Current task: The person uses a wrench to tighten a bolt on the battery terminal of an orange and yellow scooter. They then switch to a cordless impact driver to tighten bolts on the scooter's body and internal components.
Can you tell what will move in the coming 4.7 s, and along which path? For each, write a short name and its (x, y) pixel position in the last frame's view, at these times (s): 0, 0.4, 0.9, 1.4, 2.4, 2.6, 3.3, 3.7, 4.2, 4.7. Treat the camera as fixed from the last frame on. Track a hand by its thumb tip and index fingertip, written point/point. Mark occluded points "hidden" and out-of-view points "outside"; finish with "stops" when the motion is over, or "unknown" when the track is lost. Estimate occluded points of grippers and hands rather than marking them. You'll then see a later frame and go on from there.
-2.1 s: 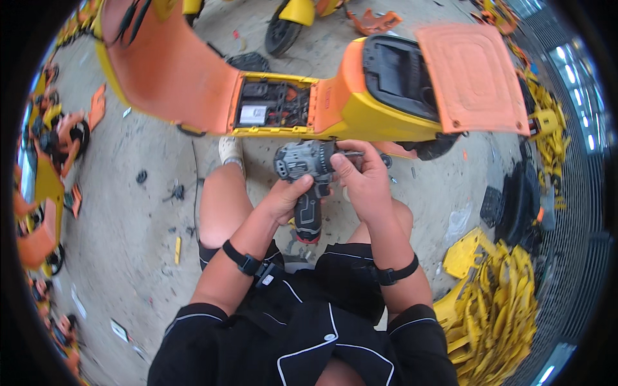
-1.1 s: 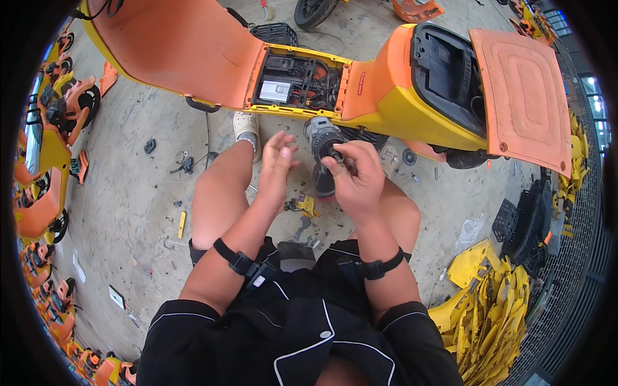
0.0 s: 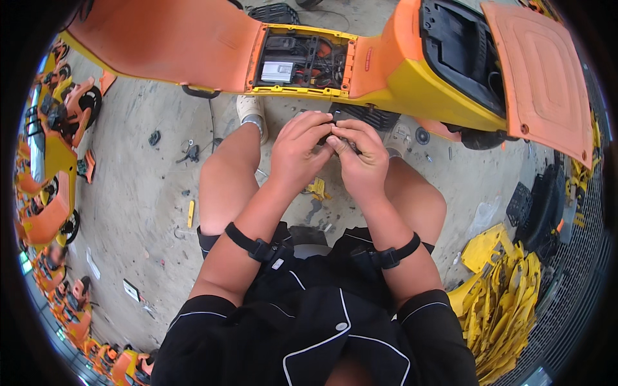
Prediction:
gray and black cordless drill: (330, 141) (345, 151) (340, 158) (340, 164) (336, 161) (336, 160) (339, 146) (323, 109) (318, 92) (316, 100)
dark socket bit: (348, 144) (448, 176) hidden hidden hidden hidden hidden hidden hidden hidden
long screwdriver bit: hidden hidden hidden hidden hidden (441, 261) (368, 130) (336, 86) (333, 72) (329, 88)
left hand: (332, 141)/(330, 127) (335, 143)/(333, 130) (327, 150)/(323, 141) (326, 153)/(317, 147) (315, 151)/(308, 141) (317, 151)/(311, 141) (328, 147)/(320, 137) (325, 111)/(315, 100) (329, 91)/(318, 83) (325, 97)/(319, 88)
right hand: (332, 140)/(335, 130) (424, 159)/(428, 153) (446, 229)/(441, 233) (417, 253)/(414, 256) (432, 259)/(425, 258) (454, 253)/(452, 243) (379, 112)/(377, 107) (344, 68)/(347, 65) (340, 66)/(344, 59) (328, 89)/(332, 83)

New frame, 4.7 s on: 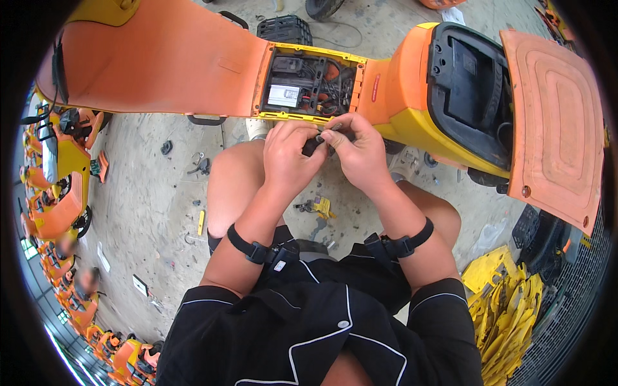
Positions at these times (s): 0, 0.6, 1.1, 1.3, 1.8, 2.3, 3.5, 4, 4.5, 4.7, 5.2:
gray and black cordless drill: (313, 146) (308, 146) (301, 163) (297, 168) (298, 171) (363, 122) (320, 64) (312, 61) (304, 57) (301, 55) (314, 61)
long screwdriver bit: (325, 134) (318, 119) (294, 100) (282, 100) (283, 100) (306, 76) hidden hidden hidden hidden hidden
left hand: (322, 142)/(316, 134) (313, 138)/(307, 126) (289, 115)/(308, 123) (281, 111)/(296, 121) (279, 107)/(291, 119) (321, 76)/(330, 86) (337, 65)/(314, 61) (343, 67)/(323, 56) (298, 25)/(294, 25) (291, 23)/(291, 26) (312, 36)/(314, 41)
right hand: (324, 136)/(329, 129) (325, 158)/(318, 124) (329, 173)/(319, 133) (326, 182)/(317, 142) (323, 185)/(317, 145) (339, 139)/(344, 122) (316, 89)/(316, 87) (310, 85)/(310, 88) (310, 72)/(313, 77) stops

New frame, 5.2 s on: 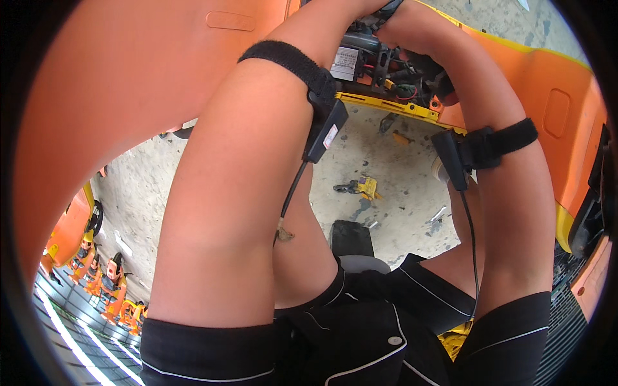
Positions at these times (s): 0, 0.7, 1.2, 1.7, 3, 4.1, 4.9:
gray and black cordless drill: (386, 12) (373, 3) (383, 4) (391, 6) (377, 2) (388, 7) outside
left hand: outside outside outside outside (410, 140)/(408, 132) (438, 124)/(440, 110) (435, 145)/(441, 132)
right hand: (388, 34)/(387, 35) (374, 34)/(380, 38) (378, 33)/(387, 37) (380, 37)/(392, 41) (382, 33)/(392, 37) (388, 41)/(397, 30) (405, 13)/(409, 23)

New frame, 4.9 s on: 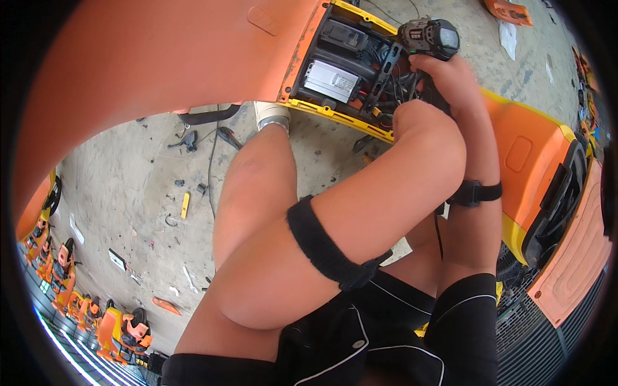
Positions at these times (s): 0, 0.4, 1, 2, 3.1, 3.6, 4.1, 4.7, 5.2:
gray and black cordless drill: (430, 40) (413, 40) (405, 35) (388, 32) (419, 64) (425, 71) stops
left hand: (415, 168)/(420, 159) (423, 158)/(419, 151) (421, 154)/(415, 150) (419, 151)/(411, 149) outside outside outside unknown
right hand: (411, 58)/(410, 66) (398, 60)/(403, 70) (395, 58)/(401, 69) (401, 49)/(406, 51) (392, 44)/(383, 41) (401, 54)/(395, 51) (398, 47)/(390, 45) (395, 48)/(385, 46) (400, 51)/(391, 48)

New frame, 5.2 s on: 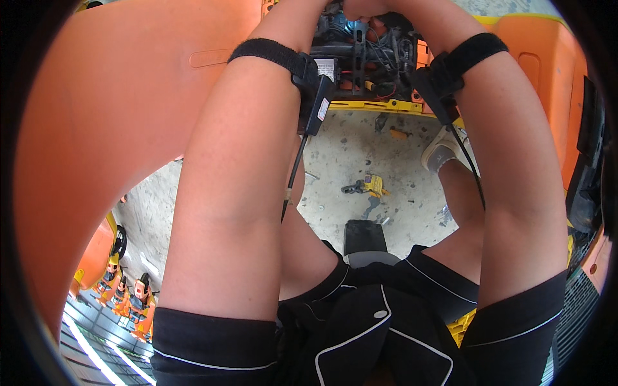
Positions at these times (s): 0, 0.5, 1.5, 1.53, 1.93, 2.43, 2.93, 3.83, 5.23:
gray and black cordless drill: (393, 21) (379, 22) outside outside outside outside outside outside outside
left hand: outside outside (406, 179)/(413, 167) (405, 179)/(413, 166) (408, 172)/(415, 167) (411, 160)/(416, 158) stops
right hand: (355, 16)/(347, 16) (348, 17)/(353, 22) (368, 25)/(367, 28) (368, 26)/(367, 28) (361, 26)/(363, 28) (343, 18)/(355, 17) (355, 21)/(360, 20) stops

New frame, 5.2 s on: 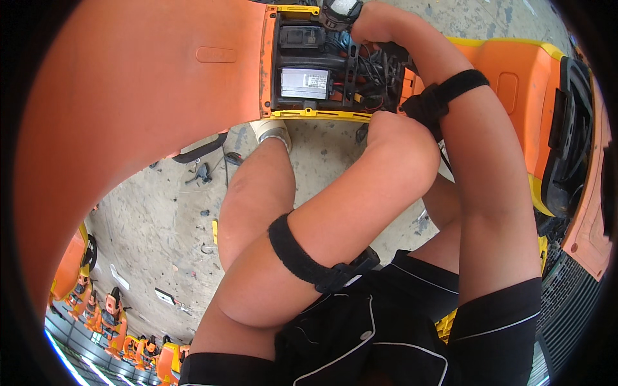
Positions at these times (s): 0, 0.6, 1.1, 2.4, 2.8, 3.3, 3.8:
gray and black cordless drill: (340, 13) (336, 13) (349, 5) (362, 15) (350, 19) stops
left hand: (406, 163)/(404, 162) (408, 158)/(405, 156) (413, 160)/(411, 156) (406, 162)/(402, 162) (407, 162)/(404, 160) (403, 156)/(398, 154) (402, 151)/(395, 150)
right hand: (359, 35)/(363, 38) (362, 30)/(364, 32) (376, 28)/(378, 26) (371, 47)/(374, 44) (374, 45)/(379, 41) (359, 42)/(364, 47) (357, 43)/(367, 46)

